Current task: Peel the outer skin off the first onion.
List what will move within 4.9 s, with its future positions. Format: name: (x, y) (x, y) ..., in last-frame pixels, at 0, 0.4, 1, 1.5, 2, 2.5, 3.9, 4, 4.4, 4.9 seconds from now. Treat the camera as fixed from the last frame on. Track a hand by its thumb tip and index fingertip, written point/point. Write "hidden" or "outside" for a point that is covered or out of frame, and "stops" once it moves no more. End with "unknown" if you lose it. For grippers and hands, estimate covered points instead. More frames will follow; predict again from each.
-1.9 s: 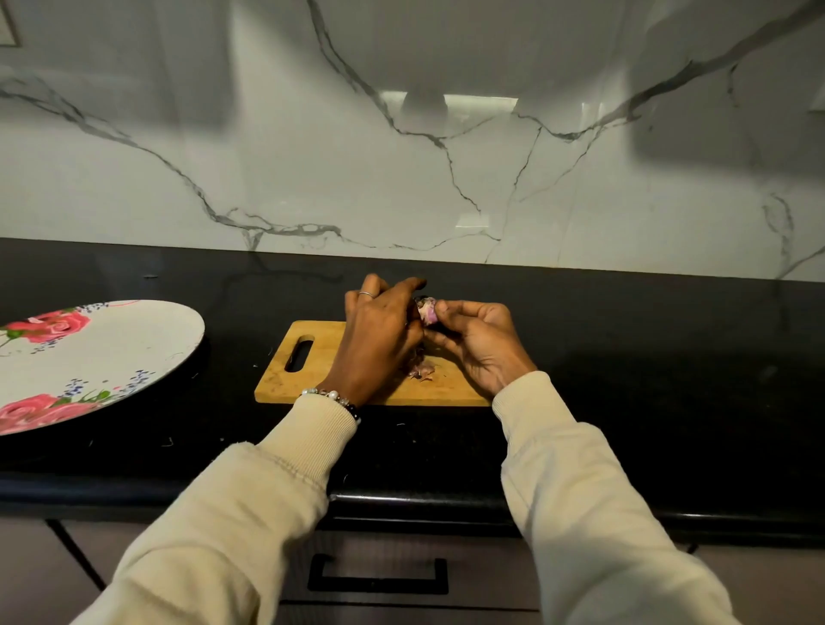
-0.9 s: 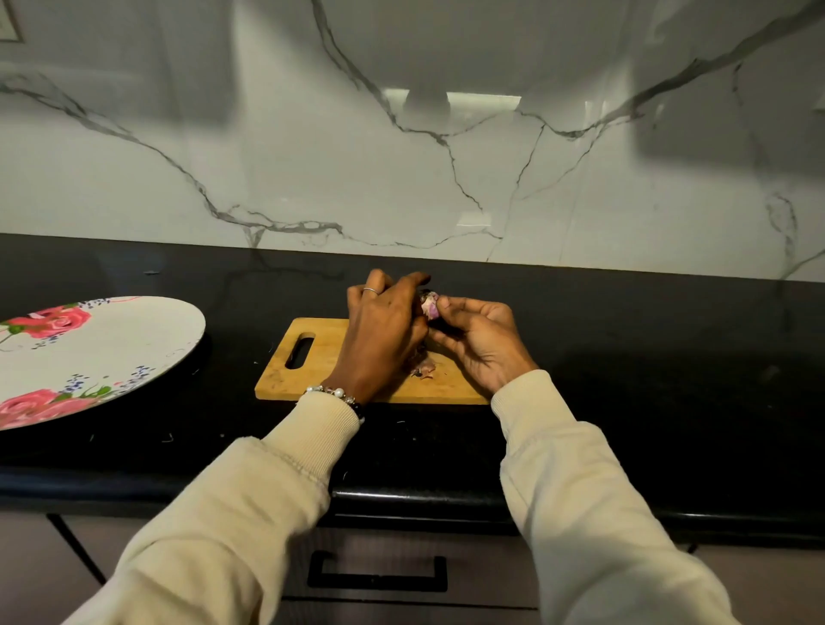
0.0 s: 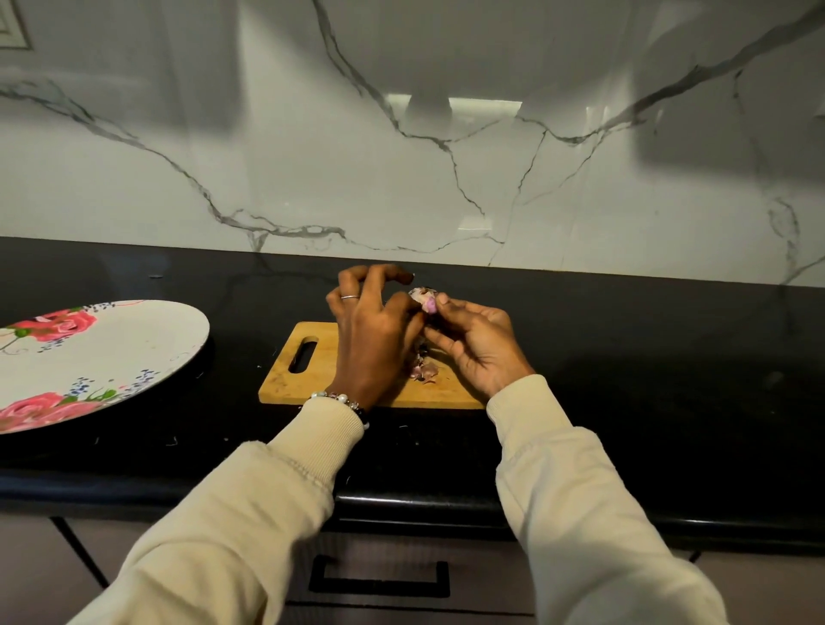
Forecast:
small red onion: (424, 302) (424, 305) (425, 308) (446, 300) (424, 307) (424, 311) stops
left hand: (423, 312)/(411, 309) (419, 317)/(409, 316) (423, 318)/(412, 316) (406, 314)/(402, 303) (419, 299)/(409, 298) (408, 305)/(404, 310) (412, 323)/(406, 331) (413, 325)/(404, 333) (399, 309)/(402, 309) (410, 307)/(410, 302)
right hand: (435, 299)/(428, 299) (431, 306)/(427, 303) (434, 306)/(427, 304) (454, 298)/(448, 300) (432, 307)/(428, 299) (429, 308)/(424, 307) (427, 314)/(422, 313) (426, 314)/(421, 314) (428, 311)/(421, 311) (432, 307)/(425, 311)

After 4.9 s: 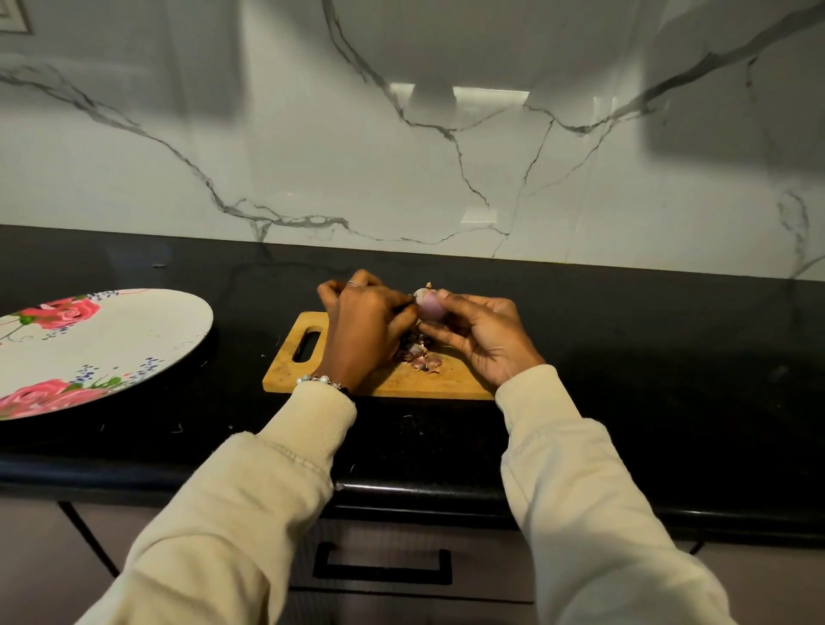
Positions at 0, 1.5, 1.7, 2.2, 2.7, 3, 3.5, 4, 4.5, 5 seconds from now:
left hand: (414, 297)/(414, 292) (408, 303)/(403, 307) (418, 304)/(411, 311) (411, 311)/(398, 319) (386, 284)/(395, 282) (388, 285)/(399, 273) (418, 298)/(416, 288) (420, 305)/(415, 301) (420, 312)/(412, 308) (421, 301)/(412, 302)
right hand: (437, 297)/(430, 302) (431, 297)/(425, 301) (433, 298)/(427, 302) (428, 302)/(423, 302) (443, 287)/(434, 282) (451, 297)/(439, 277) (442, 306)/(432, 278) (432, 312)/(425, 284) (427, 311)/(423, 288) (437, 303)/(433, 287)

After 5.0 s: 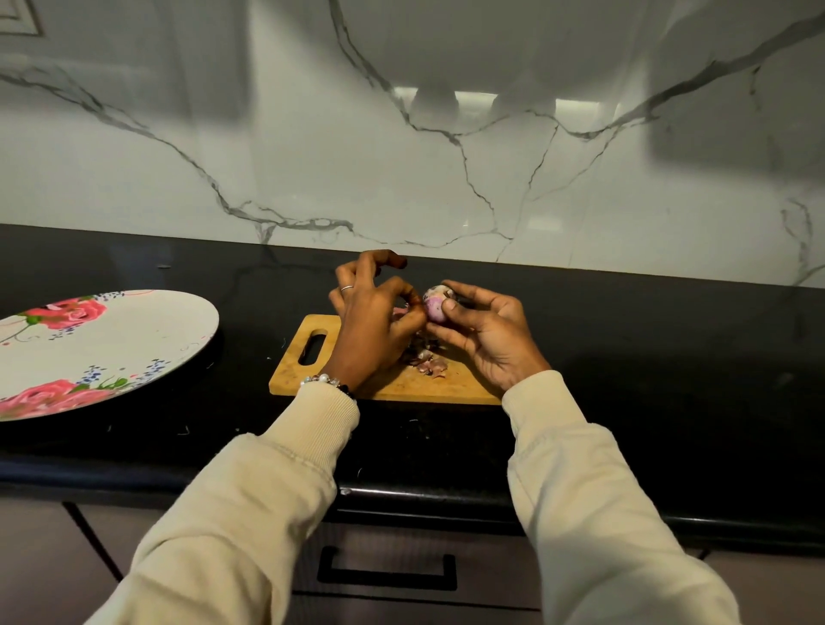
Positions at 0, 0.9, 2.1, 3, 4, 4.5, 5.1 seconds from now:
left hand: (427, 306)/(418, 307) (424, 314)/(421, 311) (425, 318)/(420, 316) (413, 310)/(420, 297) (431, 306)/(426, 297) (433, 314)/(427, 313) (433, 300)/(430, 281)
right hand: (444, 308)/(440, 291) (435, 321)/(433, 292) (434, 322)/(432, 294) (457, 306)/(454, 290) (448, 300)/(449, 288) (444, 300)/(442, 291) (460, 289)/(448, 288)

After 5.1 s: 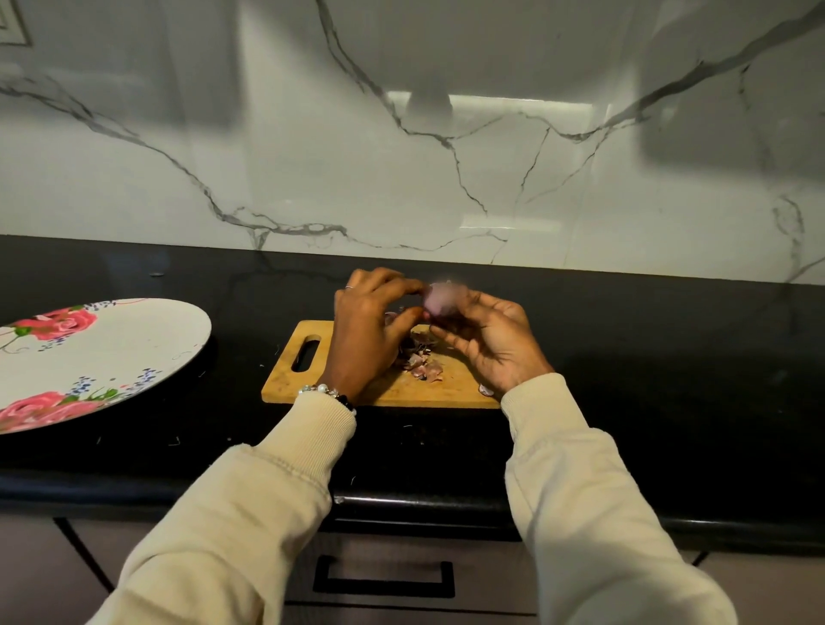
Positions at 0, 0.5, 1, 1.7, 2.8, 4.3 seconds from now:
left hand: (426, 305)/(423, 286) (437, 324)/(424, 312) (432, 307)/(413, 307) (411, 305)/(414, 299) (392, 293)/(383, 294) (443, 327)/(414, 247)
right hand: (454, 293)/(441, 292) (449, 299)/(436, 308) (453, 297)/(443, 299) (445, 308)/(433, 290) (446, 303)/(436, 270) (486, 260)/(447, 277)

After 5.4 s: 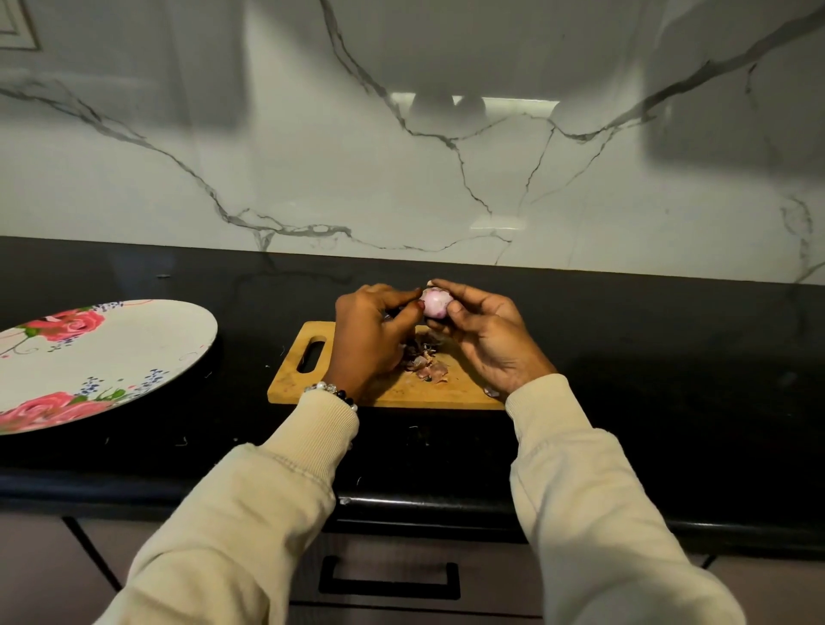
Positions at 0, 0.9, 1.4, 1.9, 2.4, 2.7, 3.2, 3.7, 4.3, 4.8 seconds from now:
small red onion: (436, 303) (435, 300) (435, 299) (433, 298) (434, 295) (448, 283) (438, 297) stops
left hand: (416, 301)/(419, 289) (410, 300)/(416, 289) (414, 299)/(417, 297) (413, 304)/(417, 304) (405, 302)/(410, 300) (388, 296)/(397, 290) (413, 292)/(415, 287) (409, 302)/(416, 296) (414, 308)/(416, 304) (409, 304)/(406, 302)
right hand: (444, 310)/(430, 286) (445, 307)/(431, 286) (446, 307)/(432, 282) (442, 307)/(432, 281) (444, 305)/(431, 280) (462, 294)/(446, 271) (449, 303)/(433, 279) stops

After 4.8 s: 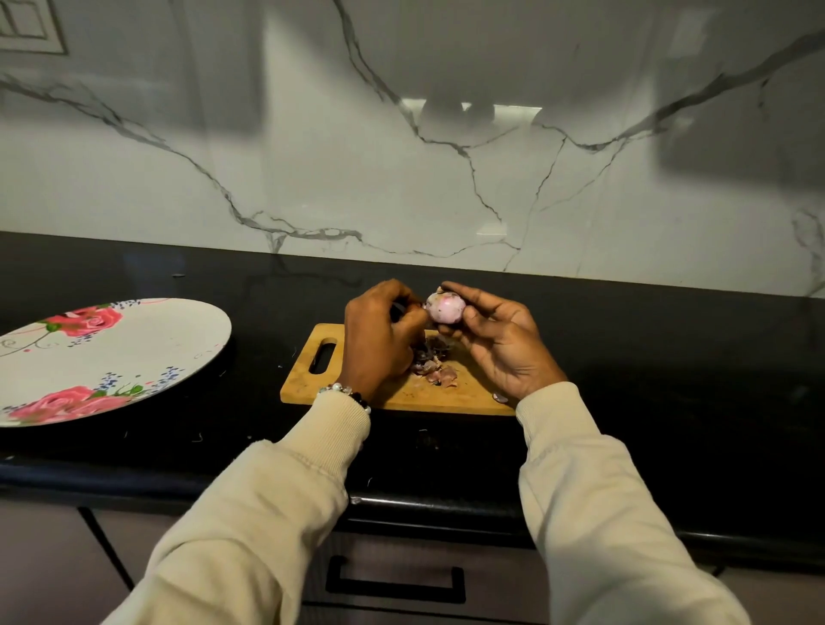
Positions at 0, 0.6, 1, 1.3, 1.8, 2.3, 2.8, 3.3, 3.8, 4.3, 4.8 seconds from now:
small red onion: (445, 307) (457, 294) (450, 298) (471, 287) (455, 296) (461, 291) (448, 300) (464, 288) (449, 310) (455, 315) (456, 311)
left hand: (421, 308)/(418, 307) (437, 302)/(435, 297) (426, 310)/(431, 306) (409, 308)/(413, 299) (442, 312)/(443, 308) (421, 307)/(428, 299) (422, 307)/(430, 311) (413, 303)/(420, 310) (426, 296)/(431, 299) (434, 315)/(435, 302) (431, 311)/(435, 302)
right hand: (457, 313)/(442, 287) (471, 303)/(455, 280) (466, 306)/(449, 285) (487, 294)/(465, 276) (470, 302)/(454, 282) (475, 302)/(462, 281) (463, 306)/(450, 285) (473, 300)/(461, 279) (463, 313)/(444, 288) (468, 303)/(449, 294) (470, 307)/(447, 292)

